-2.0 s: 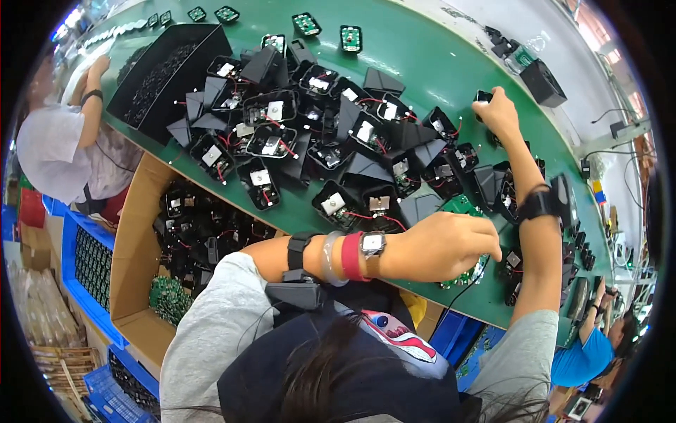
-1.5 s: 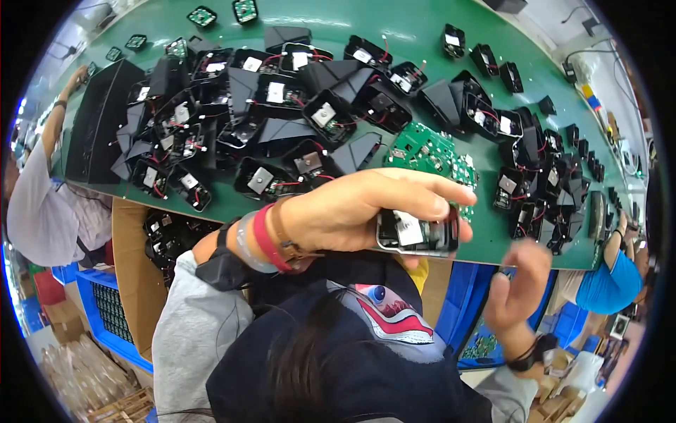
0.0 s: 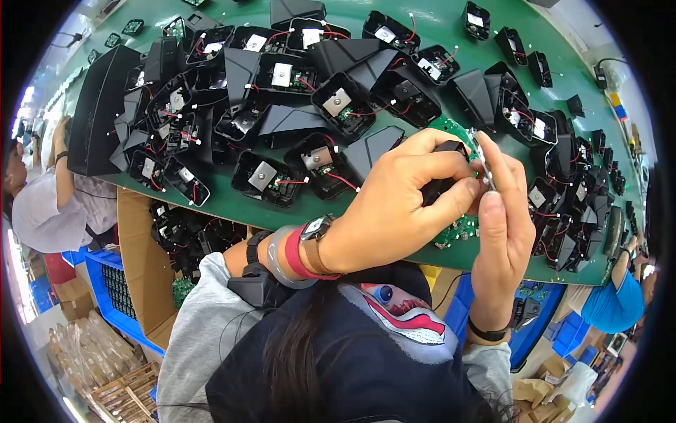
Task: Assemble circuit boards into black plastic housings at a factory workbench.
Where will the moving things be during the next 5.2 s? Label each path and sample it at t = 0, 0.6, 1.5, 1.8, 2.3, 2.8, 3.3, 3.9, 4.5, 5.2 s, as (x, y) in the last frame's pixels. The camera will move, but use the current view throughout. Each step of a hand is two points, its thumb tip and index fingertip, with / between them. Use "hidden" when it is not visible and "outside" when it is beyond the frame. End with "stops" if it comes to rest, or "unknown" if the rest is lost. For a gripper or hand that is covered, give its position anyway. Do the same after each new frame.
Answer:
black plastic housing: (446, 174) (448, 181) (440, 225) (448, 223) (461, 220) (444, 217) (449, 220) (459, 207) (461, 193) (444, 187)
green circuit board: (483, 164) (472, 198) (463, 218) (458, 210) (448, 190) (462, 199) (468, 199) (469, 190) (473, 194) (452, 183)
left hand: (467, 191)/(466, 186) (453, 211)/(467, 197) (466, 228)/(487, 197) (460, 233)/(481, 179) (463, 248)/(481, 156) (466, 243)/(481, 165) (461, 233)/(488, 164) (449, 211)/(486, 155) (442, 212)/(478, 159) (449, 200)/(450, 173)
right hand: (492, 193)/(481, 143) (471, 223)/(527, 139) (482, 231)/(486, 189) (479, 217)/(486, 193) (465, 187)/(478, 173) (468, 195)/(474, 187) (481, 204)/(487, 199) (478, 197)/(485, 192) (476, 199)/(485, 189) (463, 196)/(469, 189)

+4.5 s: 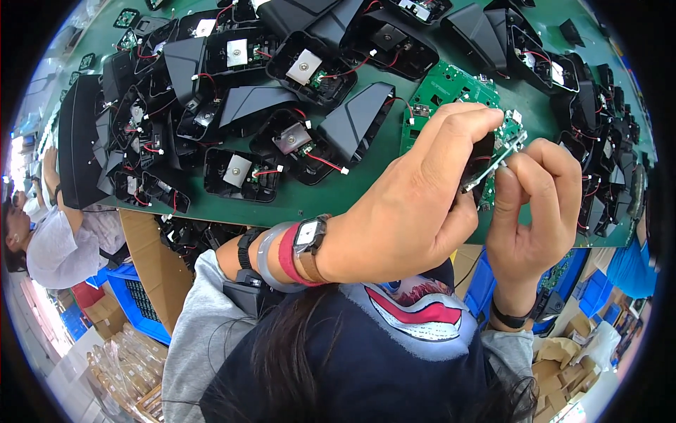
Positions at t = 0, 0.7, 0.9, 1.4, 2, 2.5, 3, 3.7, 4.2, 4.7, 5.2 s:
black plastic housing: (478, 164) (456, 156) hidden hidden hidden (460, 194) (467, 192) (465, 191) (422, 174) (435, 166) (443, 141)
green circuit board: (494, 162) (466, 149) (471, 151) (480, 153) (501, 171) (486, 169) (492, 173) (489, 188) (463, 168) (458, 175) (457, 159)
left hand: (456, 187)/(497, 116) (464, 172)/(462, 136) (460, 175)/(469, 136) (466, 187)/(475, 143) (470, 202)/(498, 164) (484, 195)/(490, 163) (494, 241)/(496, 177) (478, 246)/(497, 162) (460, 195)/(478, 146) (455, 252)/(486, 97) (459, 176)/(488, 118)
right hand: (497, 167)/(508, 155) (481, 165)/(487, 156) (482, 164)/(486, 157) (474, 171)/(484, 162) (475, 193)/(488, 184) (497, 175)/(503, 156) (518, 173)/(513, 155) (519, 189)/(511, 174) (509, 160)/(495, 163) (480, 194)/(474, 142) (478, 161)/(491, 129)

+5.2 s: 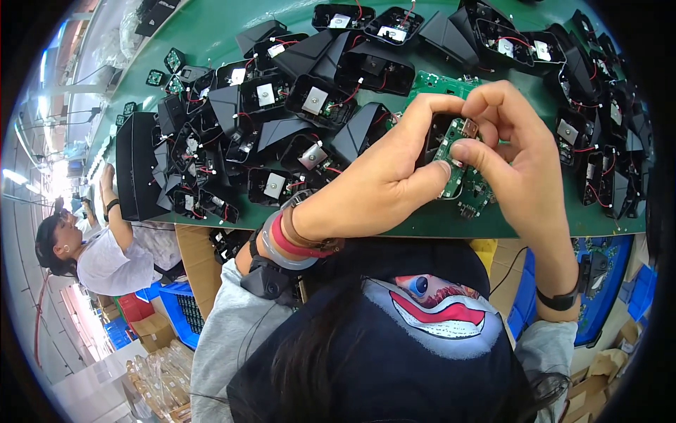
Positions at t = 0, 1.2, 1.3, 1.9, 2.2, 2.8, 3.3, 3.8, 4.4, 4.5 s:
black plastic housing: (438, 143) (448, 161) (448, 160) (450, 139) (415, 137) (243, 15) (233, 21) (214, 32) stops
green circuit board: (454, 157) (466, 166) (466, 166) (450, 136) (414, 136) (243, 14) (233, 20) (214, 31) stops
black plastic housing: hidden hidden hidden outside outside outside outside outside (438, 191) (441, 192)
green circuit board: hidden hidden hidden hidden hidden hidden (524, 155) (541, 153) (485, 154) (485, 153)
left hand: (444, 167)/(464, 111) (464, 194)/(476, 127) (462, 194)/(475, 126) (443, 154)/(465, 89) (411, 164)/(416, 80) (238, 13)/outside outside outside (443, 156)/(466, 143) (445, 158)/(468, 149)
right hand: (467, 153)/(469, 120) (474, 155)/(479, 136) (470, 154)/(477, 135) (461, 162)/(468, 97) (426, 167)/(424, 105) (552, 256)/(553, 243) (519, 166)/(532, 114) (530, 160)/(543, 114) (480, 164)/(493, 102) (482, 163)/(493, 102)

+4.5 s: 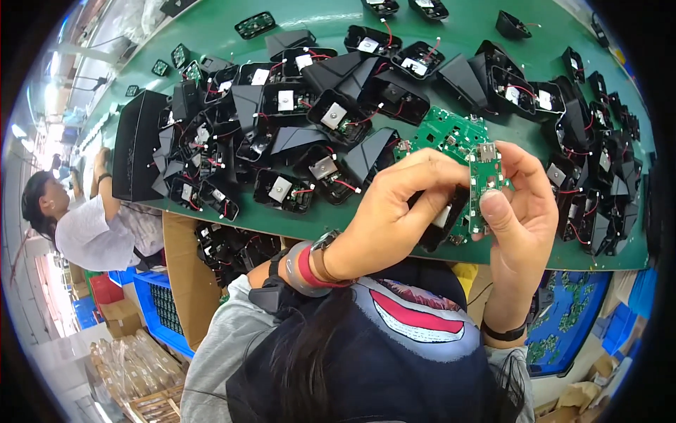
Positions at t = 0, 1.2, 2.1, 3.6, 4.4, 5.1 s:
black plastic housing: (444, 216) (459, 194) (449, 237) (435, 231) (449, 242) (437, 255)
green circuit board: (484, 187) (495, 219) (452, 195) (442, 204) (465, 176) (465, 177)
left hand: (447, 188)/(469, 182) (465, 215)/(481, 197) (473, 231)/(484, 186) (443, 172)/(472, 180) (453, 192)/(445, 202) (458, 193)/(441, 203)
right hand: (480, 195)/(496, 144) (489, 239)/(507, 175) (469, 196)/(475, 187) (476, 197)/(478, 180) (474, 210)/(492, 161) (474, 206)/(467, 159)

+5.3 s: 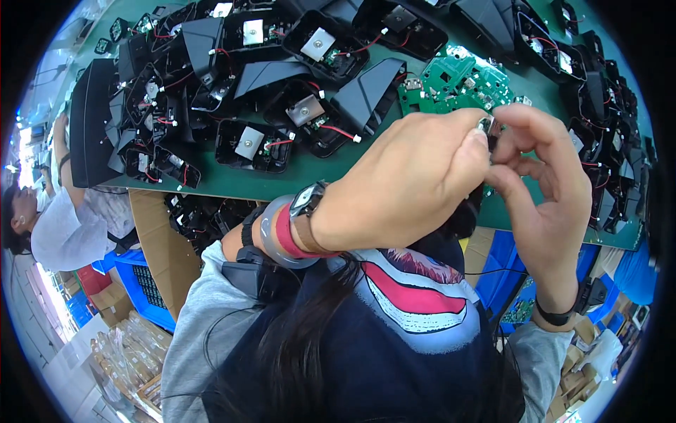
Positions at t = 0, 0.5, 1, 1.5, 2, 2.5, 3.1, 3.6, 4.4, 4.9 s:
black plastic housing: (465, 215) (459, 196) (463, 179) (454, 169) (449, 172) outside outside stops
green circuit board: (486, 127) (486, 180) (467, 173) (462, 169) (450, 167) outside outside stops
black plastic housing: hidden hidden hidden hidden hidden outside outside (369, 142) (455, 173) (465, 180)
green circuit board: hidden hidden hidden hidden hidden (448, 183) (509, 173) (520, 126) (500, 153) (488, 127)
left hand: (485, 150)/(464, 157) (503, 120)/(485, 128) (473, 128)/(486, 118) (469, 193)/(477, 128) (445, 201)/(478, 116) outside outside (373, 104)/(420, 59) (481, 158)/(496, 134) (479, 152)/(490, 122)
right hand: (497, 167)/(501, 114) (492, 162)/(499, 125) (478, 149)/(490, 124) (467, 155)/(484, 138) (505, 160)/(501, 128) (449, 203)/(433, 186) (512, 170)/(511, 150) (544, 124)/(513, 95) (520, 159)/(528, 128) (497, 134)/(506, 120)

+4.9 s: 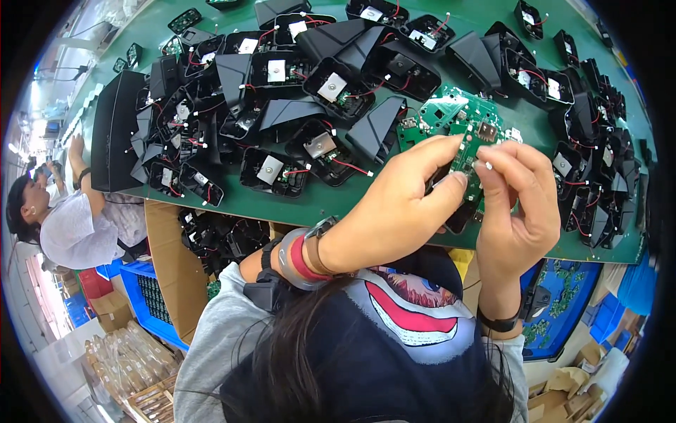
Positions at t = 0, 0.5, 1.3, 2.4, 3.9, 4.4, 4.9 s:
black plastic housing: (454, 206) (472, 216) hidden (460, 183) outside outside outside
green circuit board: (473, 159) (478, 162) (493, 151) (477, 176) outside outside outside
left hand: (465, 181)/(477, 153) (465, 198)/(482, 126) (460, 199)/(491, 129) (476, 216)/(481, 147) outside outside outside
right hand: (481, 164)/(487, 151) (487, 175)/(495, 166) (486, 179)/(495, 172) (497, 155)/(491, 141) (475, 211)/(469, 170) (531, 264)/(529, 253) (532, 212)/(533, 197)

